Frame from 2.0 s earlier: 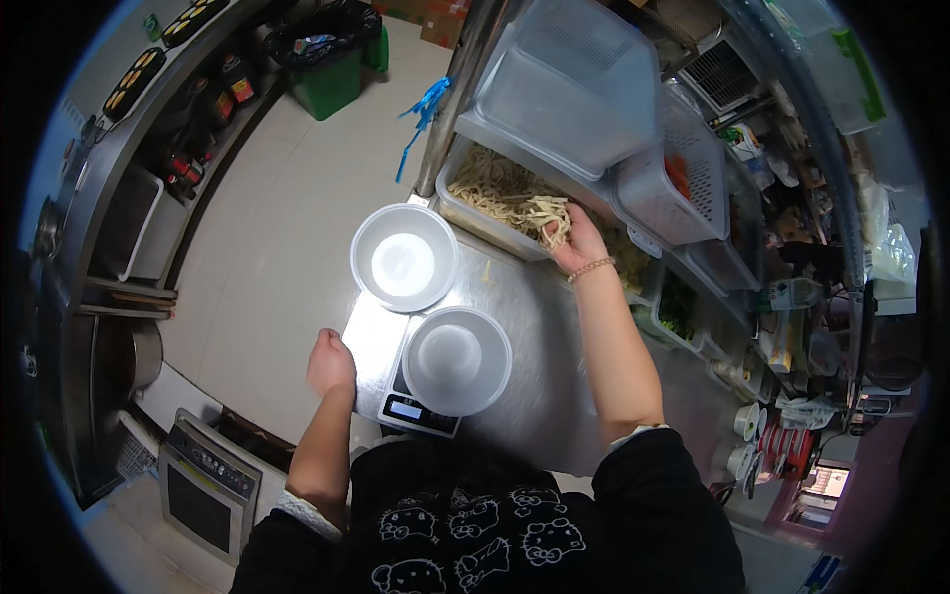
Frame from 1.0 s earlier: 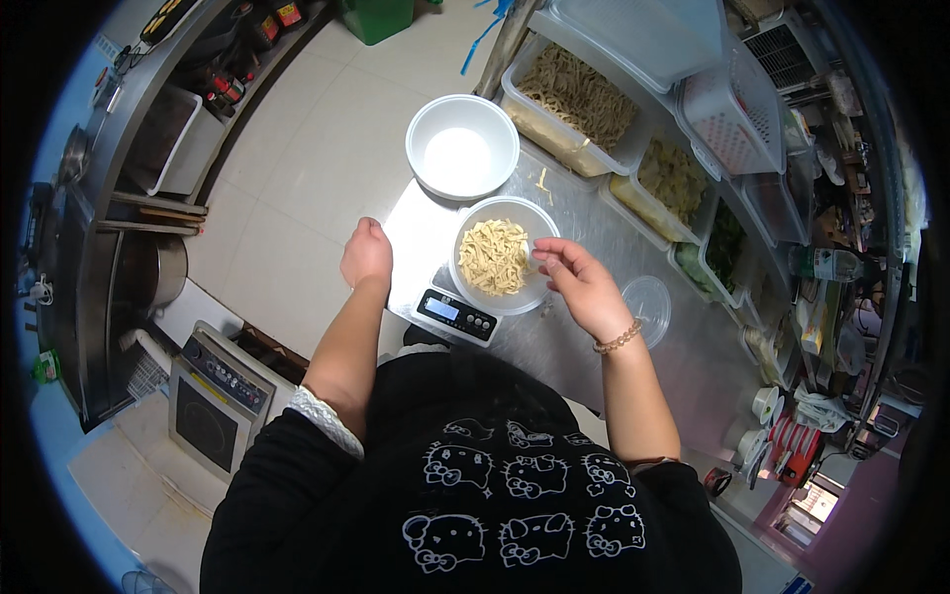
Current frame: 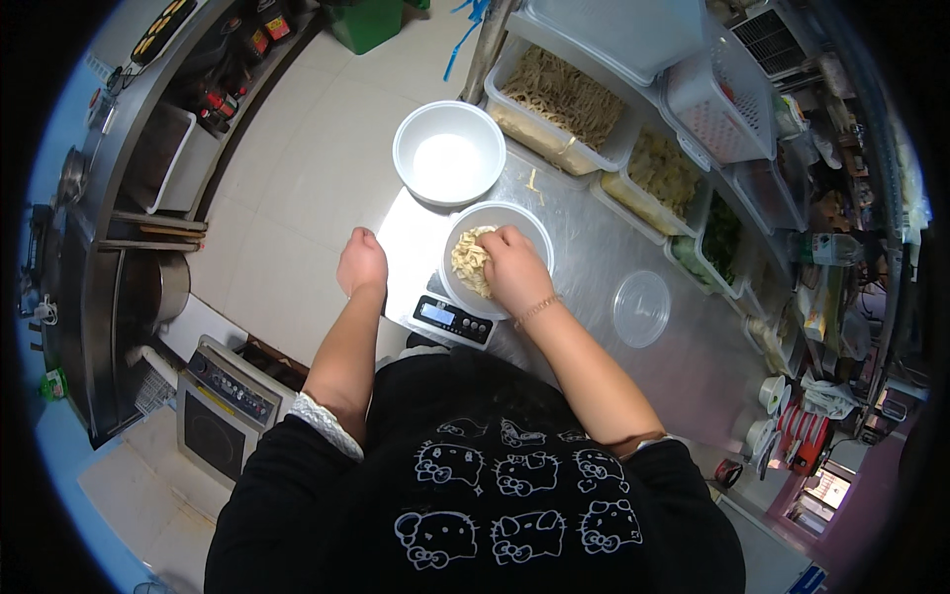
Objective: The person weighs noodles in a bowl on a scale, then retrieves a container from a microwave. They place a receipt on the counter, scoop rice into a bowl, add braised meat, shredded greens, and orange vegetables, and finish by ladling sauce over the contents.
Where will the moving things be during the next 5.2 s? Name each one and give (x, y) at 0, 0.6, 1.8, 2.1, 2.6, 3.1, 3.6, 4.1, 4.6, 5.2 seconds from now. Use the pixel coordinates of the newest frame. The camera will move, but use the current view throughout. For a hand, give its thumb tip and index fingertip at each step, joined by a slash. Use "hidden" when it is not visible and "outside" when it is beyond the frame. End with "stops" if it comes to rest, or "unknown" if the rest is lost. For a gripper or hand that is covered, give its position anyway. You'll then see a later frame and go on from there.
second handful of pale noodles: hidden hidden (615, 195) (490, 259) stops
left hand: (366, 236)/(368, 239) (366, 236)/(368, 241) (366, 238)/(368, 242) (365, 237)/(367, 240) (365, 236)/(367, 239) (359, 241)/(358, 237) (630, 293)/(650, 249) unknown
right hand: (487, 262)/(478, 242) (569, 138)/(568, 138) (645, 194)/(641, 176) (537, 255)/(529, 234) (539, 263)/(530, 251) (535, 280)/(531, 266) (620, 349)/(617, 343) (703, 443)/(696, 438) (703, 479)/(699, 472) (851, 413)/(856, 402)

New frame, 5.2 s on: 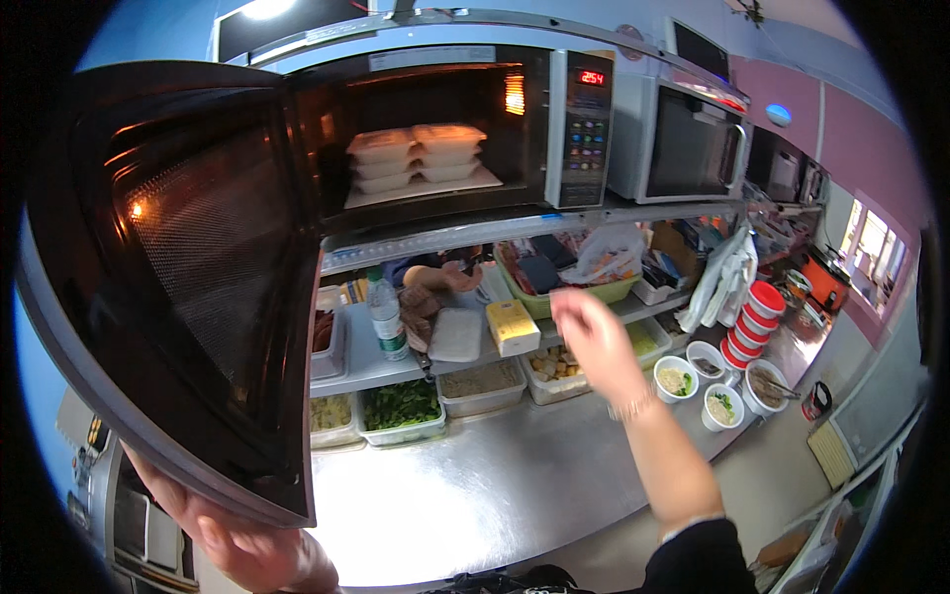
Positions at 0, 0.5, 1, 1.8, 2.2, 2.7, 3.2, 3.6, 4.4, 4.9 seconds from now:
black microwave door: (181, 282) (167, 307) stops
clear lidded box of rice: (447, 137) (441, 135) (446, 135) (506, 190) (546, 237) (619, 282) (567, 352) (532, 369) (489, 285) hidden
clear lidded box of rice: (447, 156) (447, 156) (447, 155) (451, 179) (477, 215) (494, 262) (506, 381) (493, 386) (483, 391) (499, 342)
left hand: (191, 509)/(127, 417) (285, 580)/(201, 545) (443, 489)/(417, 470) (466, 185)/(485, 180) (481, 225)/(469, 208) (476, 272)/(481, 265) (511, 383)/(495, 371) (484, 378)/(512, 363) (459, 394)/(469, 387) (473, 368)/(473, 350)
right hand: (562, 324)/(555, 310) (462, 129)/(462, 144) (470, 125)/(470, 140) (545, 215)/(522, 209) (587, 258)/(576, 258) (648, 304)/(632, 299) (604, 368)/(597, 367) (569, 378)/(575, 384) (526, 281)/(514, 291) (533, 330)/(517, 340)

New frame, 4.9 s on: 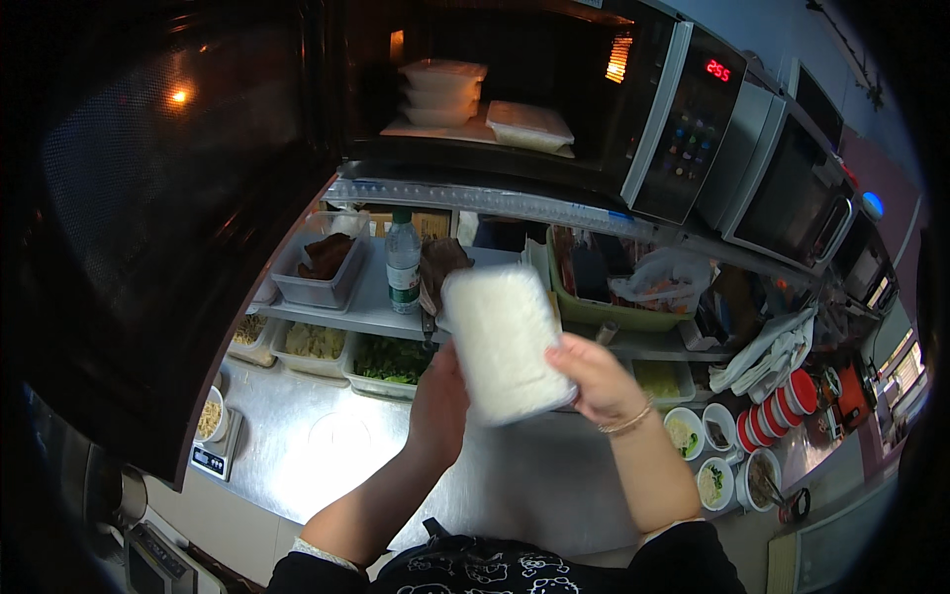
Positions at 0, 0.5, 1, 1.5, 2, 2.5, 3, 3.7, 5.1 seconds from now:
black microwave door: (171, 200) (171, 200) (162, 198) (428, 115) (428, 115) hidden hidden hidden hidden
clear lidded box of rice: (508, 343) (532, 110) (518, 99) hidden hidden hidden hidden hidden hidden
left hand: (468, 361)/(478, 338) (305, 410)/(301, 370) (236, 500)/(187, 441) (450, 512)/(456, 486) (252, 513)/(256, 512) (185, 446)/(181, 445) (187, 441)/(191, 445) stops
right hand: (551, 345)/(529, 348) (562, 107)/(559, 122) (564, 91)/(565, 91) (635, 374)/(625, 367) (444, 452)/(440, 452) (265, 461)/(266, 460) (323, 354)/(340, 345) (327, 360)/(336, 340) (319, 349)/(334, 332)

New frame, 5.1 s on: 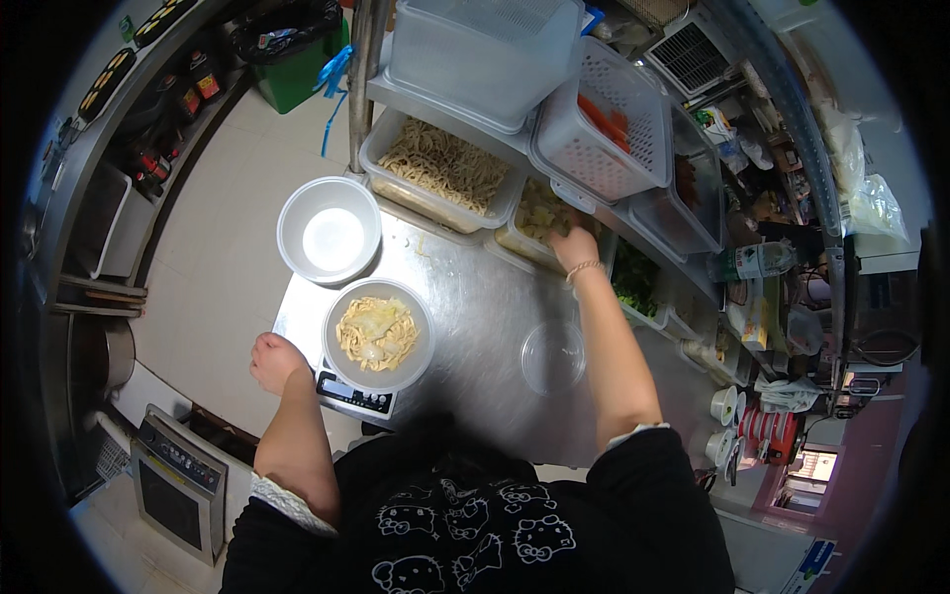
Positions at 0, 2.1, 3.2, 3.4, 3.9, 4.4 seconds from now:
right hand: (549, 230)/(566, 212) (414, 339)/(402, 331) (537, 213)/(545, 189) (533, 212)/(539, 196) (424, 322)/(417, 301) (487, 391)/(483, 375)

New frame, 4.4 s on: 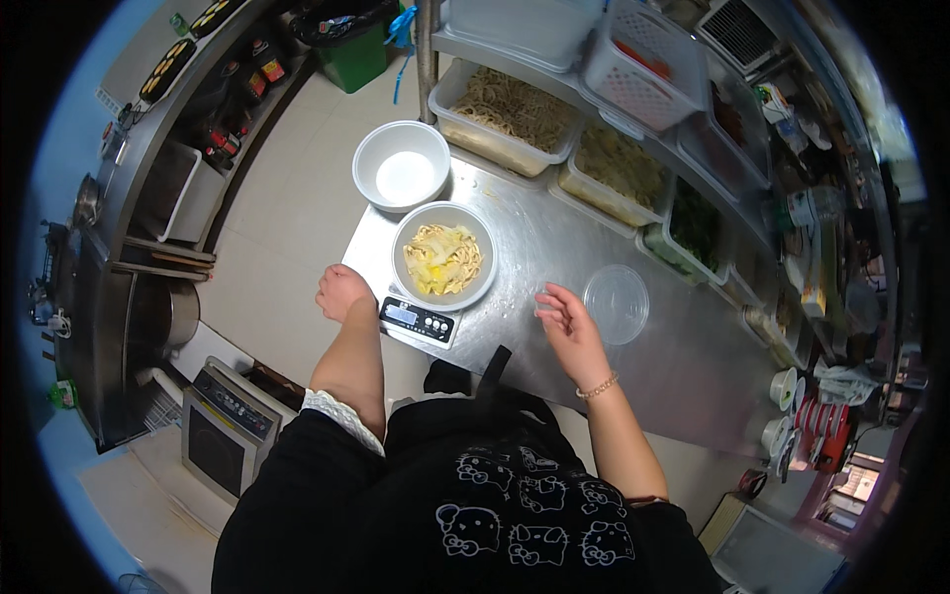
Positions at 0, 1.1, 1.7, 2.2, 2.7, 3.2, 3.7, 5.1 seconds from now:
white paper receipt: hidden hidden hidden hidden (872, 369) (872, 369) (872, 369) (845, 436)
left hand: (337, 270)/(335, 272) (793, 578)/(797, 581) (820, 480)/(812, 483) (831, 457)/(831, 456) (861, 390)/(865, 376) (867, 389)/(867, 383) (859, 386)/(864, 375) (848, 458)/(860, 441)
right hand: (547, 316)/(543, 300) (695, 529)/(691, 524) (722, 554)/(722, 553) (739, 552)/(738, 551) (798, 494)/(796, 493) (812, 467)/(811, 466) (826, 441)/(825, 441) (860, 442)/(860, 438)

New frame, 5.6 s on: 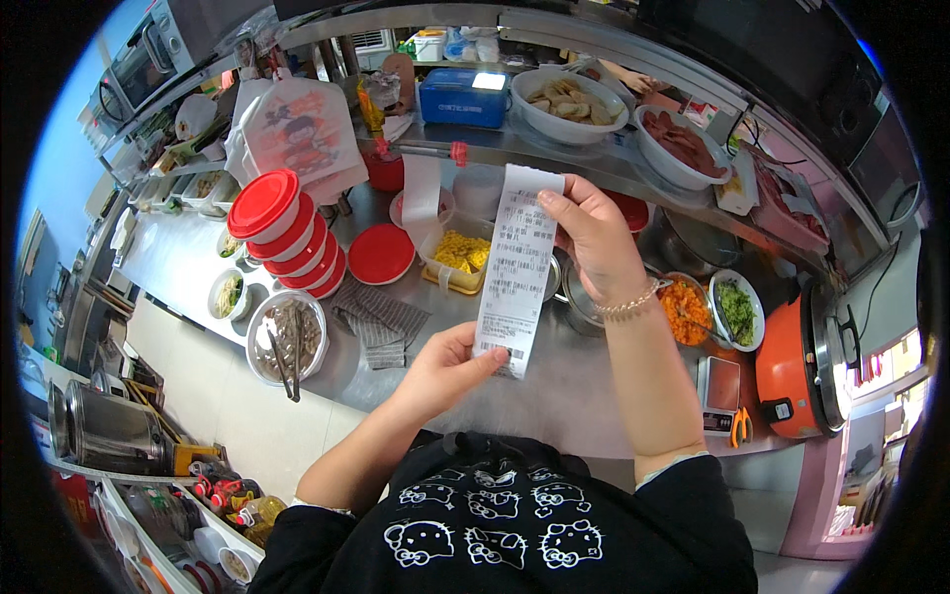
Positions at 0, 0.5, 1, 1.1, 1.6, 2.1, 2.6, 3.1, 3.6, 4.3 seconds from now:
white paper receipt: (518, 270) (540, 265) (549, 280) (543, 291) (539, 323) (551, 363) (560, 363) (593, 220) (611, 125) (611, 115)
left hand: (503, 353)/(511, 328) (472, 320)/(469, 325) (473, 313)/(470, 320) (467, 308)/(463, 313) (462, 338)/(469, 327) (511, 354)/(517, 332) (508, 368)/(516, 324) (562, 297)/(555, 269) (432, 330)/(425, 307) (382, 300)/(370, 284)
right hand: (543, 195)/(534, 191) (605, 214)/(600, 211) (619, 248)/(613, 239) (616, 270)/(610, 257) (608, 315)/(598, 308) (584, 371)/(567, 371) (630, 364)/(611, 361) (600, 198)/(586, 197) (612, 89)/(602, 101) (658, 186)/(656, 174)

